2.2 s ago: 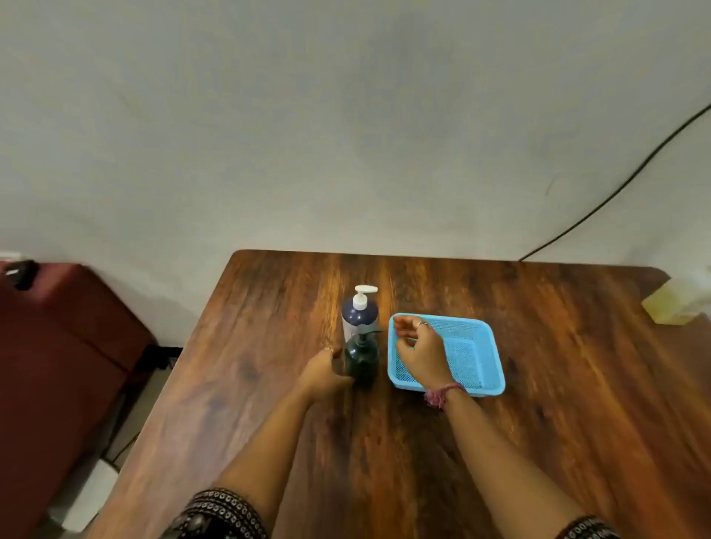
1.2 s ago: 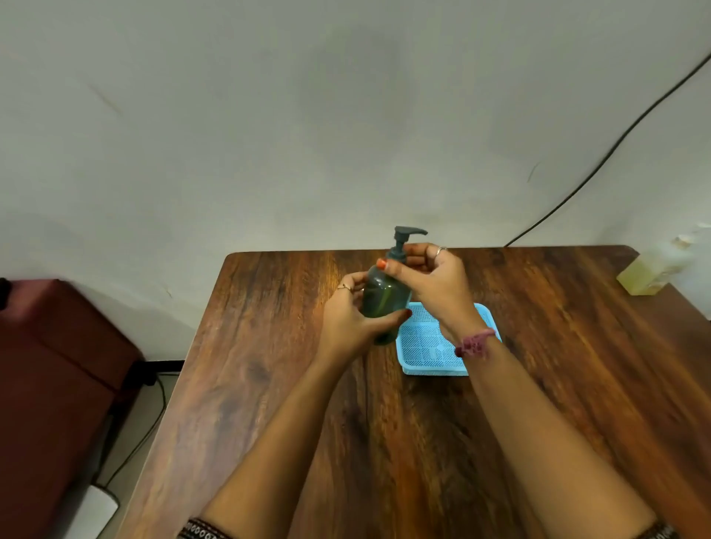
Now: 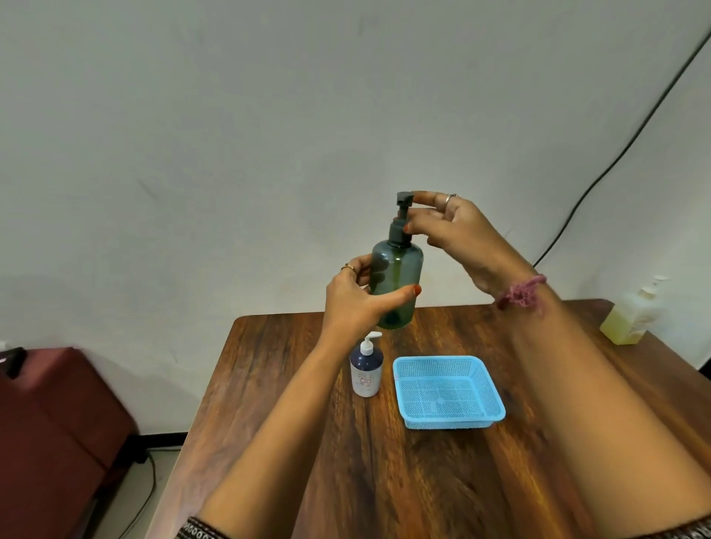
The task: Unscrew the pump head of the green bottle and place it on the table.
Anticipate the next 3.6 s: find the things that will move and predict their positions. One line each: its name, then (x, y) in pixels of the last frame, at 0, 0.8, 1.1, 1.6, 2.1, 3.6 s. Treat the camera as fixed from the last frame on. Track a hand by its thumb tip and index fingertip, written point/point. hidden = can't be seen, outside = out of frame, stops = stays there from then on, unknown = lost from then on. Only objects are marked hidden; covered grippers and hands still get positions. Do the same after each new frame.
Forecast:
green translucent bottle: (394, 282) (402, 280) (401, 294) (381, 318) (386, 335) (419, 472)
dark green pump head with yellow tube: (400, 228) (412, 221) (428, 216) (451, 211) (471, 235) (464, 495)
left hand: (414, 288)/(379, 254) (424, 285)/(387, 251) (421, 306)/(387, 268) (401, 333)/(369, 294) (407, 351)/(375, 312) (444, 499)/(408, 449)
right hand: (401, 222)/(402, 199) (390, 227)/(420, 190) (413, 218)/(439, 185) (443, 207)/(470, 177) (464, 229)/(494, 204) (457, 506)/(469, 487)

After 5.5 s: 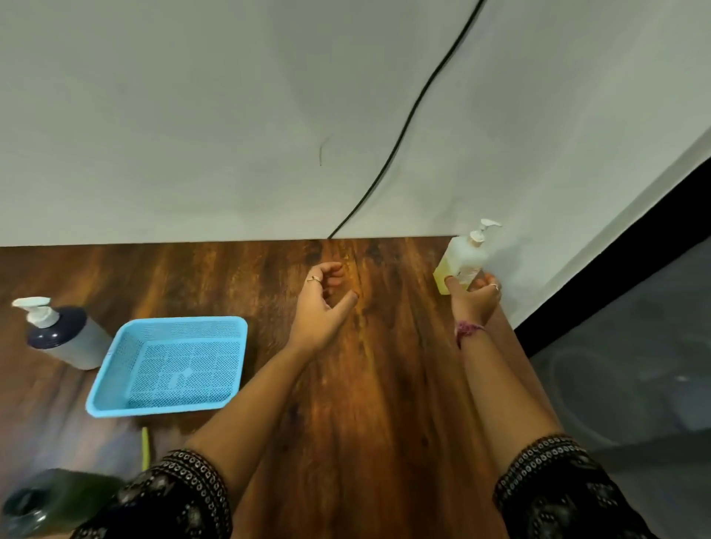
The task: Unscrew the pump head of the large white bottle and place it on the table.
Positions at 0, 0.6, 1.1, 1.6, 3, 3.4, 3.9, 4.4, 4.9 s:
large white bottle: (460, 266) (460, 260) (397, 283) (208, 326) (3, 361) (20, 358) (37, 356) (42, 358) (49, 371)
white pump head with clear tube: (478, 236) (477, 234) (411, 241) (211, 266) outside outside outside outside outside
left hand: (358, 292)/(344, 265) (384, 284)/(371, 260) (384, 317)/(349, 271) (246, 341)/(205, 293) outside (15, 393)/outside (30, 391)/(13, 314) (36, 392)/(16, 314) (49, 399)/(15, 326)
right hand: (446, 276)/(480, 273) (449, 253)/(482, 249) (382, 273)/(421, 256) (144, 281)/(219, 252) outside outside outside outside outside

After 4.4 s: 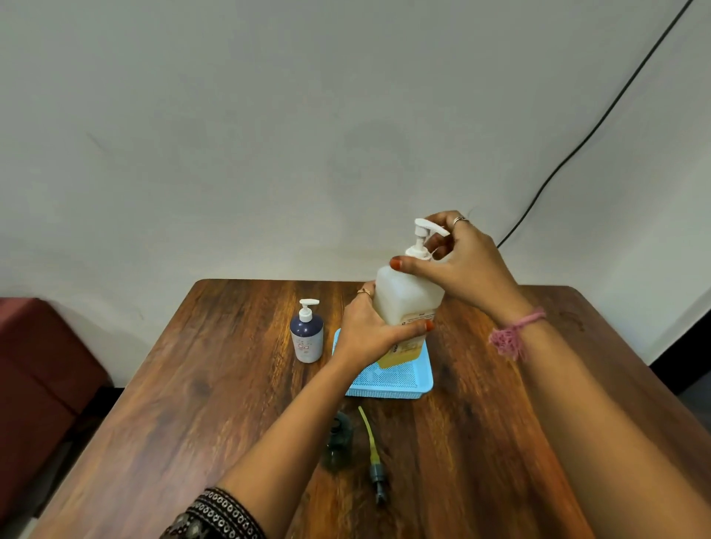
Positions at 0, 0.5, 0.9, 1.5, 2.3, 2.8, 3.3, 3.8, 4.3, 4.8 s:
large white bottle: (405, 310) (410, 317) (409, 318) (392, 326) (389, 329) (404, 346) (432, 396) (441, 430) (433, 438) (432, 442)
white pump head with clear tube: (419, 251) (420, 256) (433, 243) (468, 212) (493, 207) (544, 255) (507, 415) (485, 464) (479, 474) (478, 474)
left hand: (427, 319)/(392, 286) (432, 325)/(396, 291) (429, 326)/(395, 292) (412, 338)/(380, 304) (409, 342)/(377, 308) (427, 359)/(393, 322) (451, 422)/(422, 374) (457, 462)/(432, 409) (447, 469)/(423, 416) (410, 456)/(383, 382)
right hand: (396, 259)/(418, 220) (414, 264)/(432, 203) (419, 247)/(439, 208) (472, 196)/(487, 176) (500, 187)/(520, 164) (547, 248)/(588, 229) (507, 421)/(519, 414) (480, 481)/(485, 474) (471, 490)/(478, 482) (451, 477)/(474, 447)

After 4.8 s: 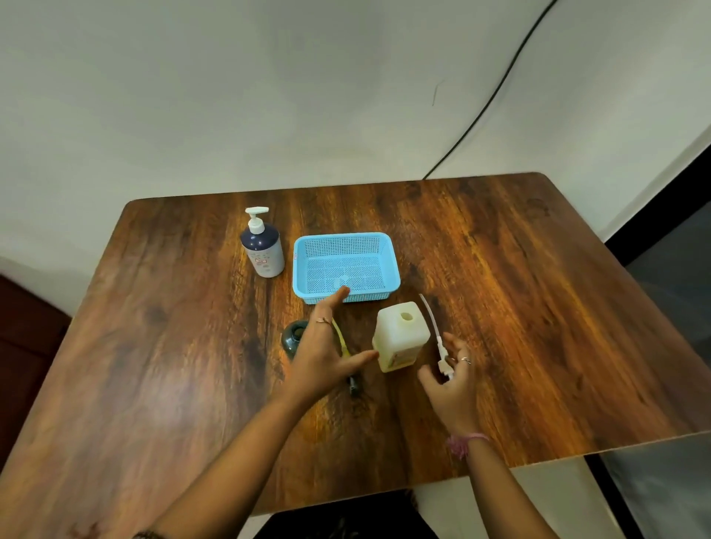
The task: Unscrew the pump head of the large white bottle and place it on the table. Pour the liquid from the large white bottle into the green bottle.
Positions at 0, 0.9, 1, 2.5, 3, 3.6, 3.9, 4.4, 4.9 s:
green translucent bottle: (294, 340) (302, 344) (302, 343) (368, 55) (377, 23) (382, 17) (380, 19) stops
large white bottle: (400, 337) (400, 334) (400, 334) (438, 54) outside outside outside outside outside
left hand: (376, 353)/(344, 286) (320, 362)/(292, 321) (320, 362)/(295, 324) (400, 69)/(340, 12) (415, 38)/outside (418, 38)/outside (415, 41)/outside stops
right hand: (418, 364)/(440, 336) (379, 344)/(419, 320) (379, 343)/(420, 320) (406, 58)/(453, 5) (425, 15)/outside (439, 16)/outside (442, 9)/outside (442, 6)/outside outside

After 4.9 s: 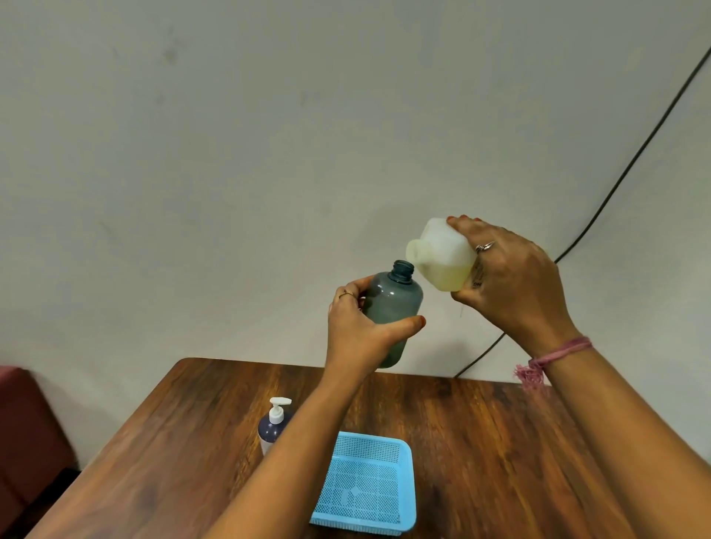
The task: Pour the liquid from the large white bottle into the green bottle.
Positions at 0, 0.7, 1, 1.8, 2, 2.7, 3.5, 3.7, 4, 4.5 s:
green translucent bottle: (392, 313) (394, 315) (394, 314) (395, 314) (396, 315) (400, 316) (410, 316) (412, 317) (415, 317) (419, 315)
large white bottle: (458, 256) (463, 254) (465, 255) (466, 254) (468, 254) (472, 255) (481, 254) (483, 255) (488, 256) (491, 255)
left hand: (423, 321)/(377, 277) (426, 322)/(378, 277) (427, 321)/(378, 276) (426, 321)/(380, 277) (428, 322)/(381, 277) (432, 321)/(385, 278) (442, 322)/(394, 277) (444, 322)/(396, 277) (447, 323)/(399, 279) (451, 323)/(403, 278)
right hand: (454, 286)/(459, 220) (454, 285)/(458, 220) (457, 287)/(459, 221) (457, 288)/(459, 221) (458, 288)/(459, 221) (463, 288)/(464, 220) (470, 288)/(474, 221) (472, 288)/(475, 221) (476, 287)/(479, 221) (478, 286)/(482, 222)

